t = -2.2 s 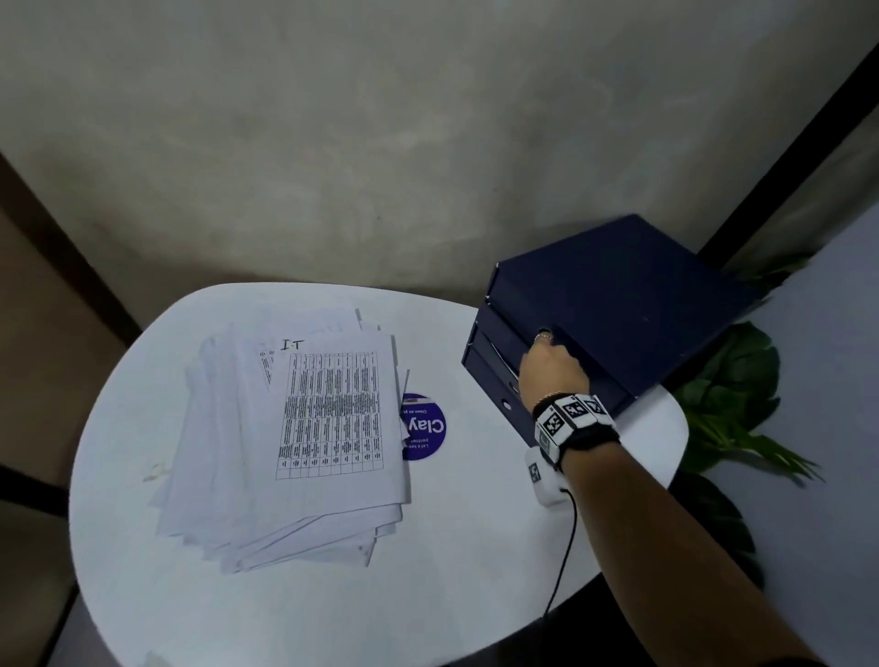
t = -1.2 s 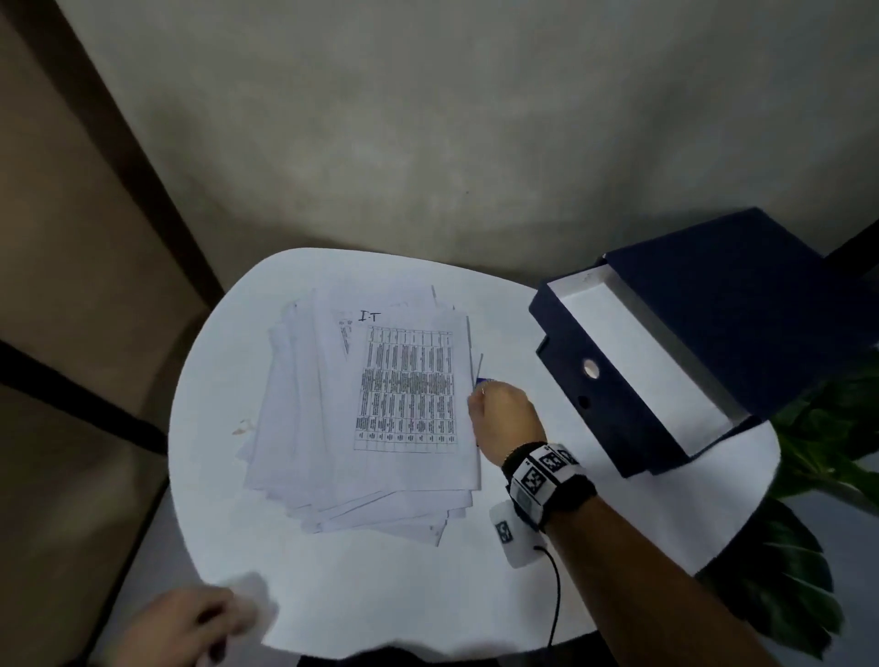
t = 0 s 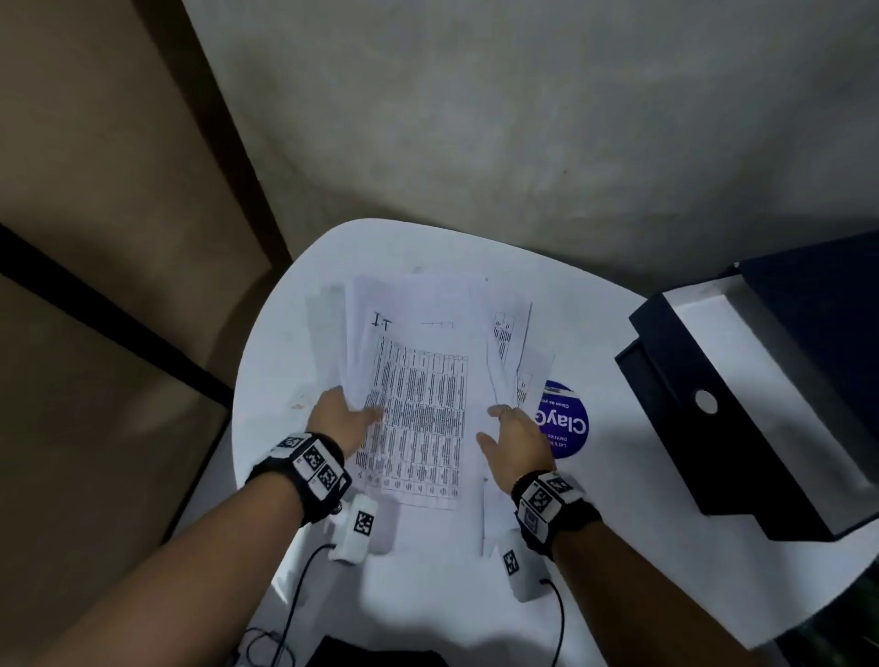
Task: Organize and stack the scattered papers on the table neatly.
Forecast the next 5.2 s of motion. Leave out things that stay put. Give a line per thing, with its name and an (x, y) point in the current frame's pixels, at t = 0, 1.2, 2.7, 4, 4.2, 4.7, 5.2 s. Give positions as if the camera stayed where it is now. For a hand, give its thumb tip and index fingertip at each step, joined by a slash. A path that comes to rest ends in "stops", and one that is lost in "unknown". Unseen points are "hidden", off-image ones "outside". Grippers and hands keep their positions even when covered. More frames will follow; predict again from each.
stack of printed papers: (419, 406) (386, 425) (369, 394) (374, 394) (348, 387) (375, 397) (467, 333)
left hand: (382, 404)/(358, 404) (343, 412)/(332, 411) (283, 416)/(274, 397) (306, 410)/(295, 390) (283, 406)/(269, 384) (310, 419)/(297, 398) (348, 417)/(350, 412)
right hand: (483, 431)/(492, 409) (588, 298)/(591, 297) (497, 399)/(516, 391) (475, 407)/(504, 393) (449, 412)/(500, 389) (526, 379)/(538, 365) (546, 334)/(556, 320)

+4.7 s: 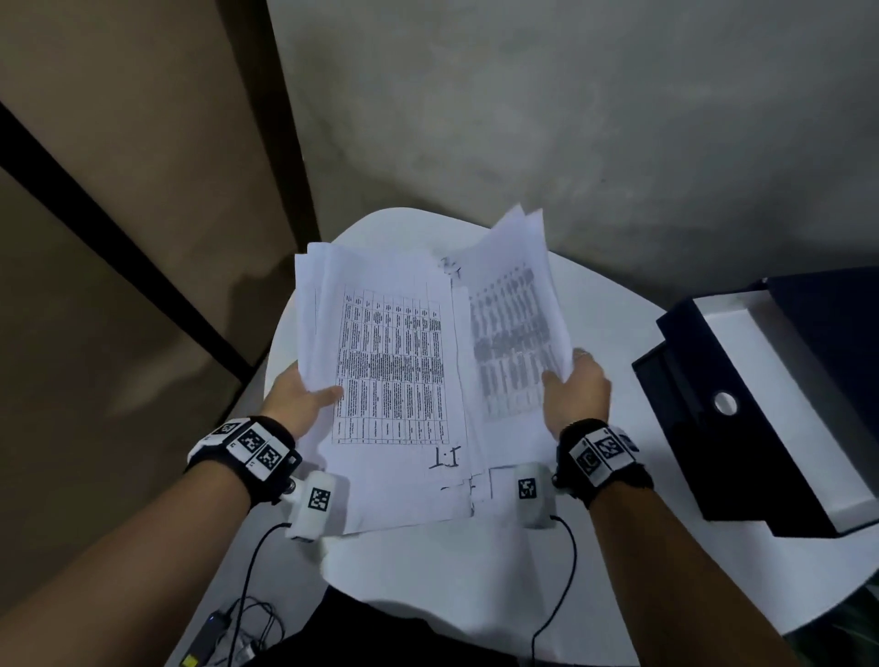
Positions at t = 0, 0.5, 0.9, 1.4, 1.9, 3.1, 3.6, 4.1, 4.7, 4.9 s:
stack of printed papers: (405, 374) (501, 320) (434, 384) (465, 256) (446, 316) (340, 303) (339, 326) (417, 415) (425, 428) (449, 343)
left hand: (344, 388)/(332, 368) (379, 389)/(379, 386) (387, 379)/(355, 370) (364, 312)/(361, 272) (391, 331)/(385, 318) (308, 322)/(293, 315) (308, 345)/(296, 335) (375, 410)/(328, 399) (373, 384)/(352, 392) (332, 378)/(347, 399)
right hand: (551, 371)/(562, 360) (579, 327)/(589, 314) (479, 413)/(505, 375) (516, 303)/(529, 296) (489, 356)/(505, 338) (479, 416)/(505, 413) (480, 417)/(499, 408) (627, 309)/(632, 296) (615, 261)/(646, 232) (514, 336)/(528, 319)

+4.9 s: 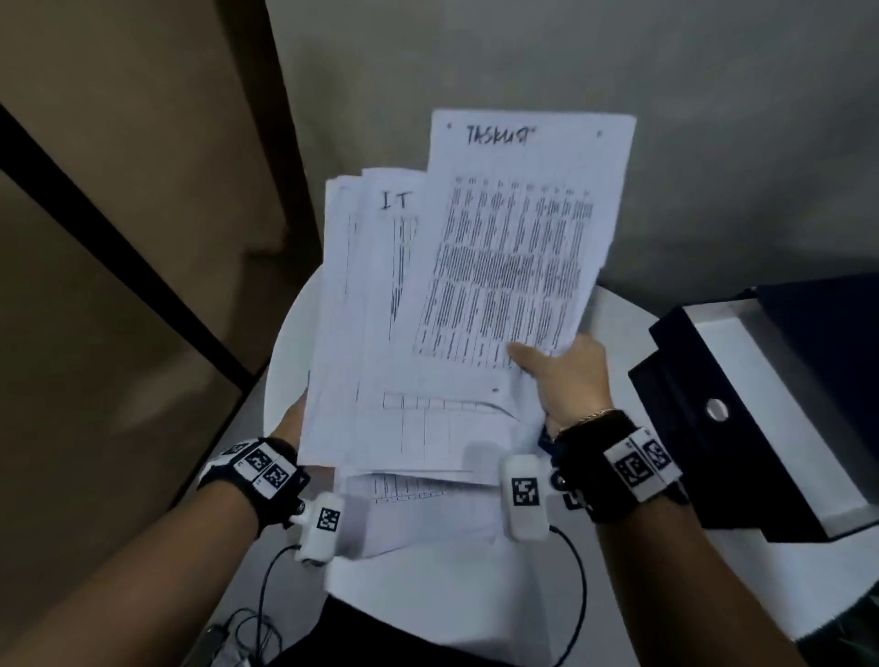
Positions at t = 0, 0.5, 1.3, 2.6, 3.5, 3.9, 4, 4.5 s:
stack of printed papers: (446, 351) (440, 401) (410, 409) (405, 412) (441, 387) (411, 403) (409, 402) (403, 403)
left hand: (331, 385)/(346, 406) (361, 399)/(342, 385) (351, 407)/(340, 394) (346, 402)/(326, 385) (349, 362)/(345, 379) (356, 400)/(341, 391) (352, 400)/(336, 392) (349, 401)/(336, 396)
right hand: (508, 344)/(522, 327) (500, 423)/(518, 393) (538, 373)/(562, 368) (487, 409)/(517, 406) (506, 367)/(522, 365) (497, 402)/(514, 405) (494, 401)/(523, 404) (488, 392)/(521, 396)

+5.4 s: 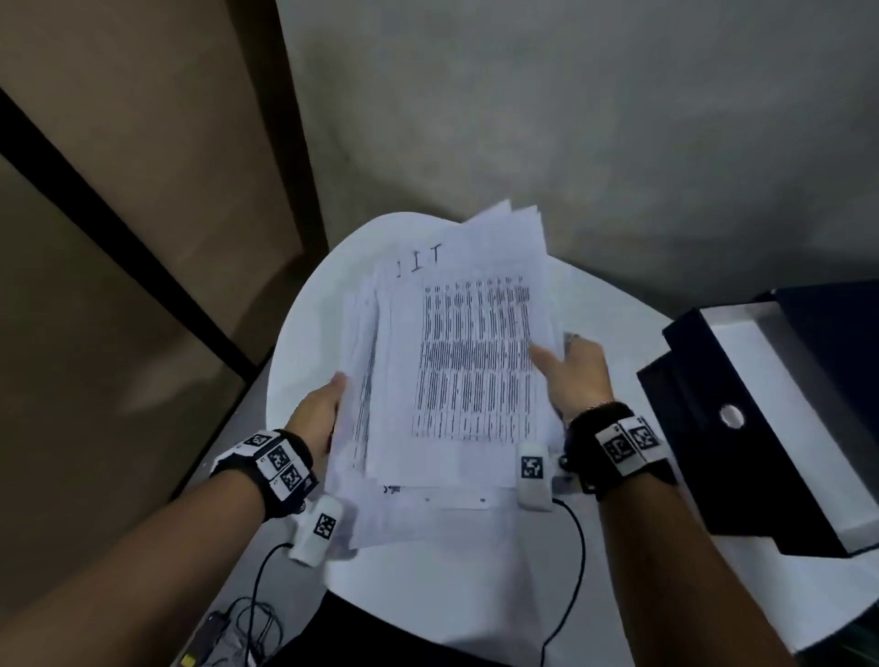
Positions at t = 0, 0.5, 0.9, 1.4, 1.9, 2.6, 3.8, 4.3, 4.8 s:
stack of printed papers: (450, 369) (426, 392) (452, 278) (441, 339) (448, 325) (360, 296) (416, 418) (424, 413) (416, 414)
left hand: (352, 373)/(365, 393) (376, 394)/(360, 380) (367, 337)/(361, 302) (393, 363)/(377, 334) (400, 353)/(386, 337) (326, 326)/(318, 313) (379, 412)/(333, 407) (371, 394)/(360, 399) (360, 414)/(338, 396)
right hand: (530, 344)/(538, 347) (475, 403)/(505, 381) (517, 326)/(527, 312) (488, 351)/(518, 342) (482, 355)/(503, 341) (499, 421)/(527, 406) (619, 335)/(637, 327) (484, 421)/(501, 398) (499, 399)/(512, 412)

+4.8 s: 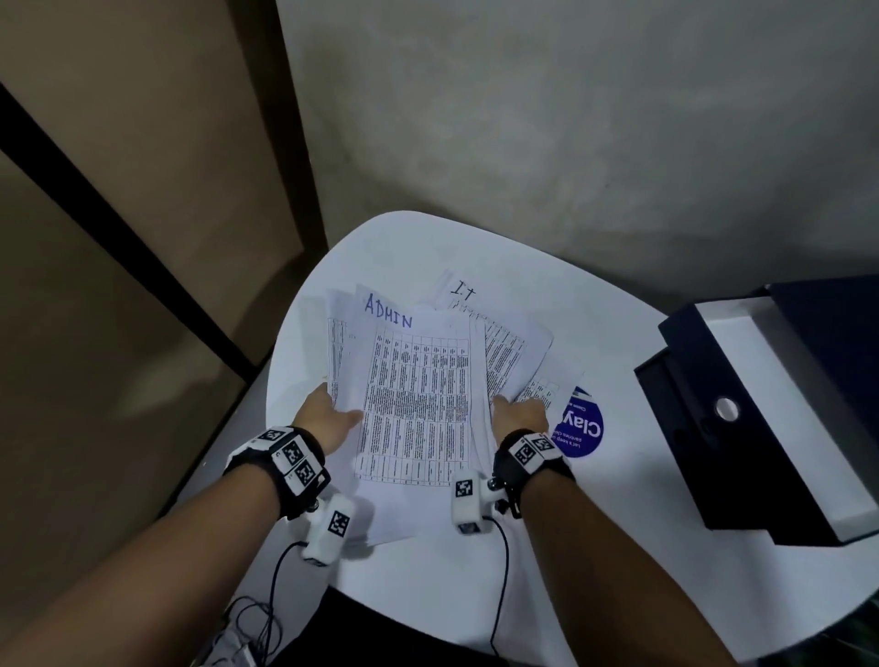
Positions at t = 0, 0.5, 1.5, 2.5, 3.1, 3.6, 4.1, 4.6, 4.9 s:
stack of printed papers: (415, 410) (399, 410) (404, 413) (392, 411) (385, 411) (427, 411) (427, 416) (416, 406) (422, 390)
left hand: (359, 410)/(337, 392) (341, 409)/(323, 393) (326, 347)/(345, 387) (330, 411)/(319, 399) (326, 409)/(320, 397) (350, 381)/(346, 385) (345, 377)/(341, 388) (368, 378)/(333, 366) (373, 380)/(363, 363)
right hand: (498, 395)/(510, 408) (540, 408)/(559, 412) (445, 412)/(467, 385) (480, 401)/(512, 396) (594, 298)/(608, 291) (491, 393)/(506, 390) (472, 398)/(501, 374) (451, 415)/(485, 378) (469, 401)/(529, 369)

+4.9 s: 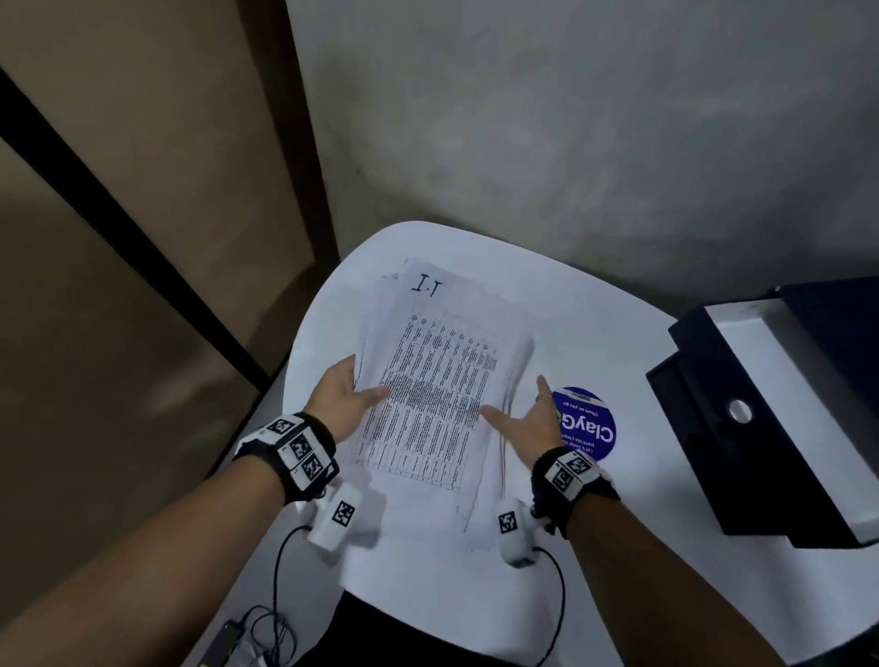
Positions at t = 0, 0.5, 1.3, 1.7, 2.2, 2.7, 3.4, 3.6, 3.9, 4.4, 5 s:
stack of printed papers: (434, 396) (453, 324) (456, 336) (461, 344) (456, 352) (456, 355) (472, 359) (474, 356) (474, 352) (482, 346) (480, 343)
left hand: (386, 386)/(376, 370) (391, 340)/(373, 298) (402, 313)/(395, 295) (412, 327)/(407, 316) (397, 334)/(371, 297) (374, 301)/(381, 288) (398, 321)/(391, 299) (397, 315)/(373, 274) (370, 266)/(370, 245) (388, 258)/(387, 235) (433, 333)/(399, 243)
right hand: (481, 407)/(539, 375) (519, 360)/(531, 347) (555, 296)/(605, 251) (519, 344)/(536, 323) (542, 325)/(578, 288) (586, 302)/(590, 287) (530, 354)/(552, 331) (527, 362)/(553, 329) (526, 361)/(554, 324) (595, 322)/(595, 292) (548, 333)/(559, 324)

